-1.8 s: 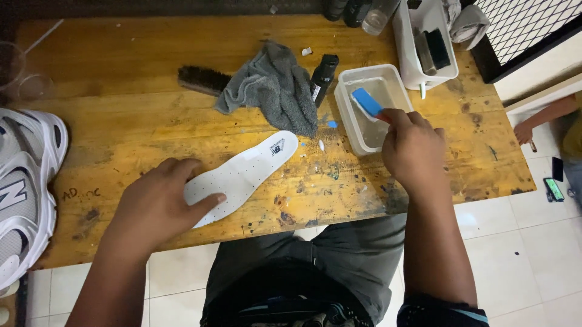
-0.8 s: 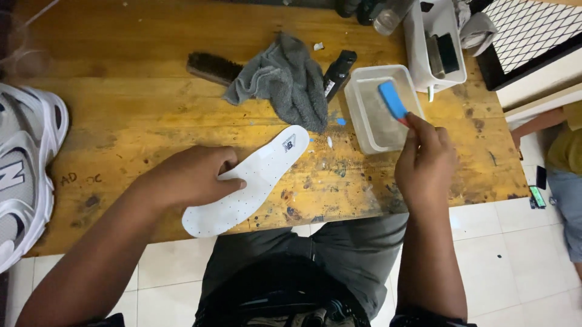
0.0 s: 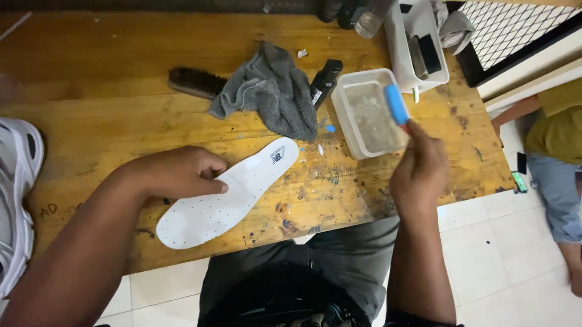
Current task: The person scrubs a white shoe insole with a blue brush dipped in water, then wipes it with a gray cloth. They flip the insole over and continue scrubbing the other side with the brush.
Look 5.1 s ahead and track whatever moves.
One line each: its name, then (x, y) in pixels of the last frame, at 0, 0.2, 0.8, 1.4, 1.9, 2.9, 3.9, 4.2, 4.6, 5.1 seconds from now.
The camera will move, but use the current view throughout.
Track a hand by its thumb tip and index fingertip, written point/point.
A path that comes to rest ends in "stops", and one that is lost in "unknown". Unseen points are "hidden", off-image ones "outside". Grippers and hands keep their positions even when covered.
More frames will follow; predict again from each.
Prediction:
white shoe insole: (231, 193) (230, 192) (228, 197) (209, 196) (206, 194) (208, 188) (210, 186) stops
blue brush with red handle: (401, 118) (419, 116) (401, 133) (269, 151) (252, 150) (245, 162) (246, 152) (245, 152) (247, 149) (237, 168)
left hand: (225, 186)/(217, 192) (223, 187)/(220, 193) (219, 196)/(217, 198) (197, 198)/(196, 201) (197, 199)/(188, 203) (194, 194)/(172, 203) (193, 188)/(179, 186) (223, 244)/(185, 196) (225, 229)/(196, 193) (209, 236)/(177, 193)
right hand: (413, 144)/(408, 124) (435, 143)/(430, 118) (421, 160)/(411, 137) (293, 163)/(280, 150) (253, 158)/(257, 149) (244, 170)/(248, 164) (250, 161)/(251, 148) (248, 163)/(249, 145) (250, 160)/(251, 142) (241, 179)/(238, 162)

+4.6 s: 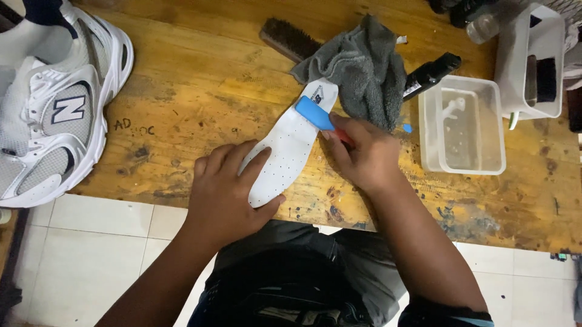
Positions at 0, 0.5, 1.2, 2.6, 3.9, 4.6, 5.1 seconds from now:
blue brush with red handle: (327, 124) (315, 139) (332, 123) (299, 159) (313, 139) (320, 121) (311, 148)
left hand: (283, 196)/(267, 151) (264, 196)/(250, 145) (275, 190)/(253, 145) (278, 192)/(259, 146) (280, 189)/(259, 145) stops
right hand: (327, 135)/(333, 117) (317, 151)/(316, 133) (333, 135)/(334, 114) (304, 169)/(299, 157) (311, 151)/(313, 142) (317, 134)/(326, 126) (312, 155)/(312, 148)

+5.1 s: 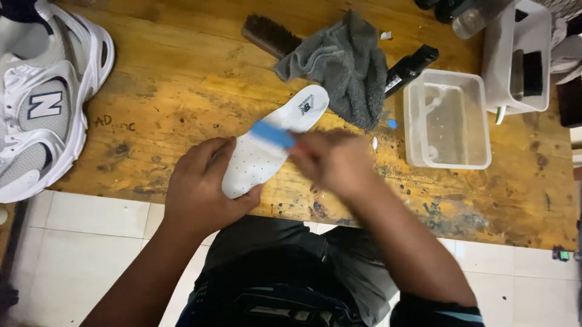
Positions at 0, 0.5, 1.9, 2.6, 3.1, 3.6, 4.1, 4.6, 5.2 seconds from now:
blue brush with red handle: (287, 142) (292, 131) (303, 129) (323, 113) (290, 147) (311, 118) (298, 137) (301, 124) (319, 115)
right hand: (288, 148)/(289, 142) (289, 142)/(298, 144) (298, 139)/(303, 133) (323, 128)/(331, 113) (290, 156)/(286, 144) (303, 130)/(316, 127) (297, 144)/(294, 133) (301, 136)/(305, 132) (317, 128)/(321, 118)

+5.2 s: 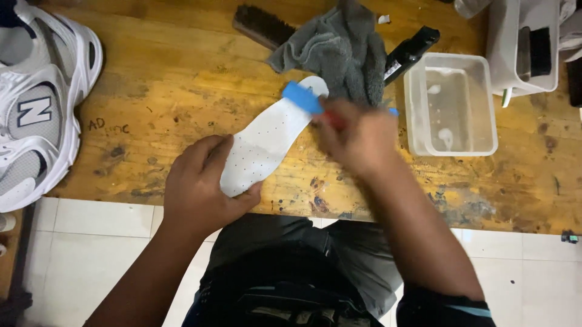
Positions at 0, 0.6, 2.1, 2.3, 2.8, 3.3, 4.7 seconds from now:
white shoe insole: (270, 137) (269, 138) (266, 146) (267, 145) (267, 145) (267, 146) (261, 145)
blue brush with red handle: (316, 107) (301, 134) (463, 117) (463, 117) (524, 103) (560, 107) (302, 123)
left hand: (257, 180)/(231, 138) (256, 181)/(230, 139) (248, 193)/(222, 145) (249, 191)/(224, 143) (249, 193)/(223, 143) (251, 193)/(224, 145) (253, 188)/(219, 144)
right hand: (314, 121)/(318, 110) (303, 145)/(298, 130) (474, 130)/(469, 122) (476, 128)/(467, 123) (524, 119)/(534, 102) (557, 124)/(568, 109) (308, 138)/(305, 129)

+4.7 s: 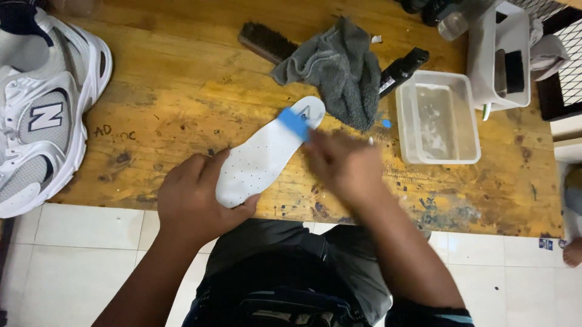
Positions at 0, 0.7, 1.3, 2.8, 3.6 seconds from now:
blue brush with red handle: (305, 133) (277, 160) (299, 147) (308, 149) (337, 122)
right hand: (311, 146)/(307, 139) (284, 172)/(281, 164) (302, 160)/(298, 155) (307, 162)/(304, 156) (343, 135)/(343, 123)

